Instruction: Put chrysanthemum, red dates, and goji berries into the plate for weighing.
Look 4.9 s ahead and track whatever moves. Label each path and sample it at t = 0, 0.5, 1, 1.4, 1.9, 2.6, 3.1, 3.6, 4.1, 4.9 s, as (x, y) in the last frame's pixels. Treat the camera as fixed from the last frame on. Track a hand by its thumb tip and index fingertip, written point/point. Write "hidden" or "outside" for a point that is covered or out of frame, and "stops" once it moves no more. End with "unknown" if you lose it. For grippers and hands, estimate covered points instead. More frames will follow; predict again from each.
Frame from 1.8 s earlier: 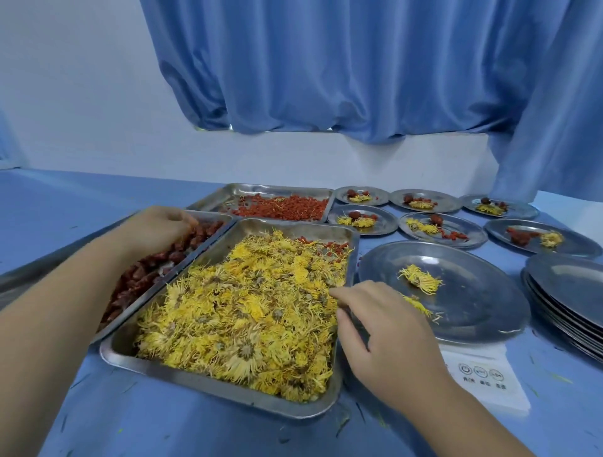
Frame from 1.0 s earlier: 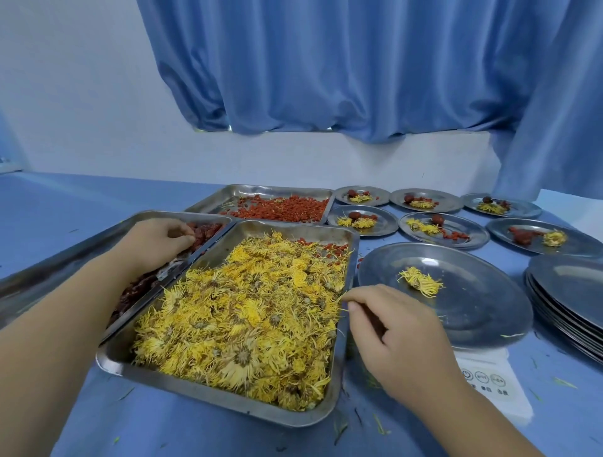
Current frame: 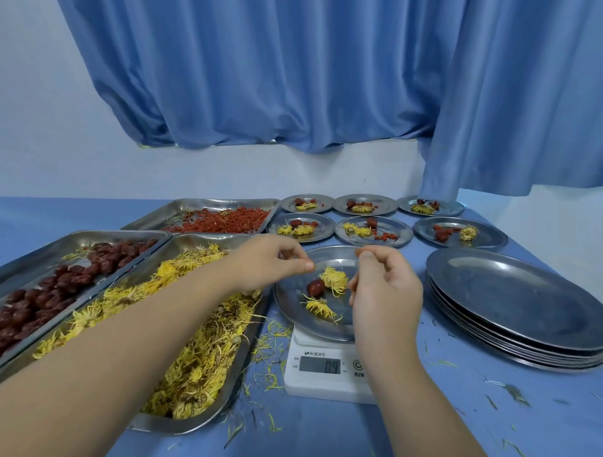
pinch of goji berries: hidden hidden hidden hidden hidden hidden (270, 222) (347, 254) (348, 265) (354, 269)
left hand: (314, 264)/(311, 266) (230, 213)/(235, 218) (234, 218)/(235, 222) (240, 231)/(238, 238) (237, 233)/(251, 236) (239, 227)/(246, 218) (272, 216)/(277, 209) (357, 246)/(364, 233) (353, 248)/(368, 234) (362, 255)/(373, 236)
right hand: (365, 255)/(354, 254) (320, 198)/(327, 221) (314, 207)/(322, 223) (312, 212)/(320, 230) (314, 207)/(321, 225) (320, 206)/(328, 223) (331, 198)/(338, 214) (350, 175)/(352, 192) (358, 167)/(357, 183) (381, 196)/(387, 206)

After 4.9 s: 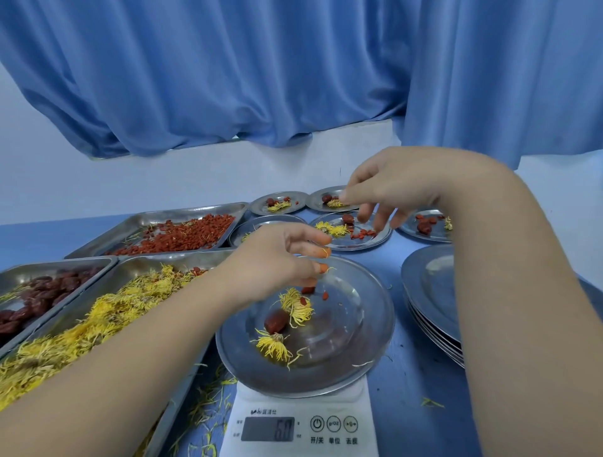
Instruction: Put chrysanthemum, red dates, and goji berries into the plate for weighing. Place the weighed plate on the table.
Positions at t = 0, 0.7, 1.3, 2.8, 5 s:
round steel plate: (305, 323) (305, 323) (305, 323) (311, 301) hidden
dried red date: (277, 321) (277, 321) (277, 321) (281, 306) hidden
left hand: (321, 270)/(332, 246) (337, 263)/(331, 246) (313, 274)/(330, 257) (228, 243)/(250, 272) unknown
right hand: (335, 197)/(346, 207) (331, 207)/(343, 214) (327, 214)/(337, 220) (357, 258)/(353, 259) unknown

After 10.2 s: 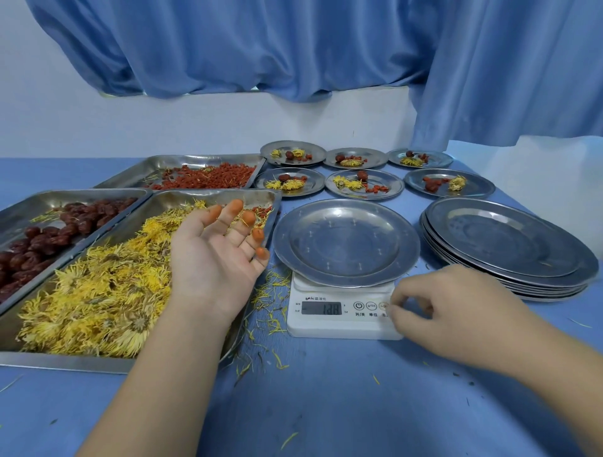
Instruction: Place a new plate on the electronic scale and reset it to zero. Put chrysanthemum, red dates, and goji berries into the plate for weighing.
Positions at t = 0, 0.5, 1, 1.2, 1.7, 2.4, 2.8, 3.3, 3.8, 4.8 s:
yellow chrysanthemum flowers: hidden hidden hidden hidden (202, 222) (199, 195) (294, 205) (337, 249) stops
left hand: (225, 208)/(246, 204) (292, 218)/(304, 216) (277, 216)/(284, 204) (209, 169)/(218, 165) (198, 226)/(207, 218) (199, 182)/(201, 188) (292, 194)/(302, 193) (337, 199)/(349, 201) (259, 198)/(276, 199) (57, 247)/(83, 235)
right hand: (390, 313)/(395, 314) (398, 290)/(404, 304) (346, 288)/(346, 297) (346, 272)/(345, 282) (349, 274)/(350, 290) (357, 278)/(355, 293) (384, 253)/(378, 265) (398, 243)/(390, 253) (340, 266)/(331, 278) (254, 276)/(248, 282)

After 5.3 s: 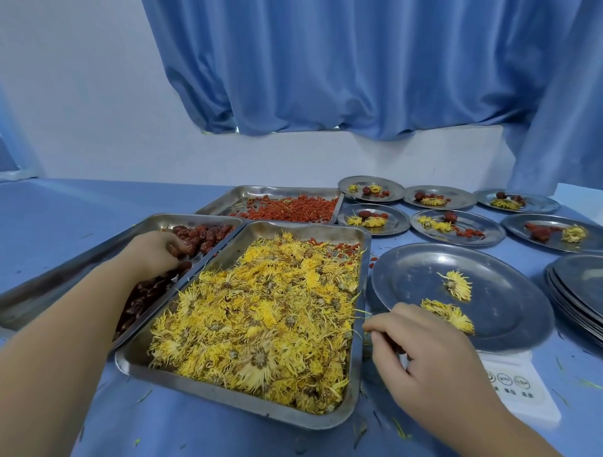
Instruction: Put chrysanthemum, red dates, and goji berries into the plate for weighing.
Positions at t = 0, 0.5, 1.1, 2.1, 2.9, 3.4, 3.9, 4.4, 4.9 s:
dried red date: hidden hidden (363, 248) (413, 292) stops
left hand: (181, 258)/(184, 250) (180, 261)/(182, 256) (371, 239)/(376, 248) (365, 204)/(372, 208) (312, 211)/(321, 210) (313, 221)/(324, 226) (312, 224)/(324, 227) (303, 219)/(313, 225) (312, 213)/(318, 209)
right hand: (378, 330)/(366, 333) (386, 329)/(374, 338) (520, 276)/(506, 268) (465, 193)/(455, 195) (437, 212)/(433, 221) (443, 212)/(438, 222) (442, 214)/(437, 223) (440, 214)/(441, 225) (437, 213)/(437, 225)

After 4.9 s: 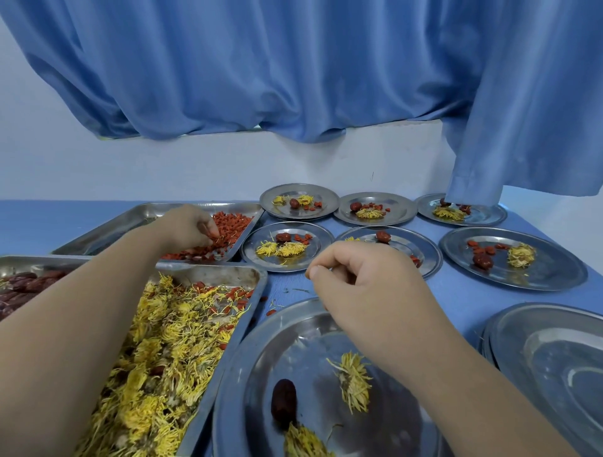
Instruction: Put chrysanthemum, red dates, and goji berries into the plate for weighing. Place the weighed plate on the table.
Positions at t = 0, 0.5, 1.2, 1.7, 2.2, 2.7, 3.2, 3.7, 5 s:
round steel plate: (330, 391) (330, 391) (330, 391) (330, 391) (330, 391) (330, 391) (330, 391) (339, 405) (295, 216)
yellow chrysanthemum flowers: (328, 416) (328, 416) (328, 416) (328, 416) (328, 416) (328, 416) (328, 416) (328, 416) (291, 228)
dried red date: (284, 402) (284, 402) (284, 402) (284, 402) (284, 402) (284, 402) (284, 402) (284, 402) (266, 220)
pinch of goji berries: (209, 233) (209, 243) (295, 313) (311, 346) (311, 357) (311, 357) (311, 357) (311, 357) (276, 211)
left hand: (207, 244)/(213, 239) (201, 246)/(212, 244) (299, 306)/(328, 312) (303, 318)/(331, 314) (316, 306)/(333, 305) (218, 322)/(260, 304) (174, 319)/(202, 310) (177, 329)/(195, 309) (98, 319)/(126, 302)
right hand: (316, 269)/(313, 291) (315, 261)/(311, 285) (353, 214)/(341, 231) (350, 222)/(339, 242) (354, 229)/(344, 250) (337, 316)/(340, 327) (354, 331)/(363, 337) (407, 413)/(449, 444) (354, 232)/(356, 229)

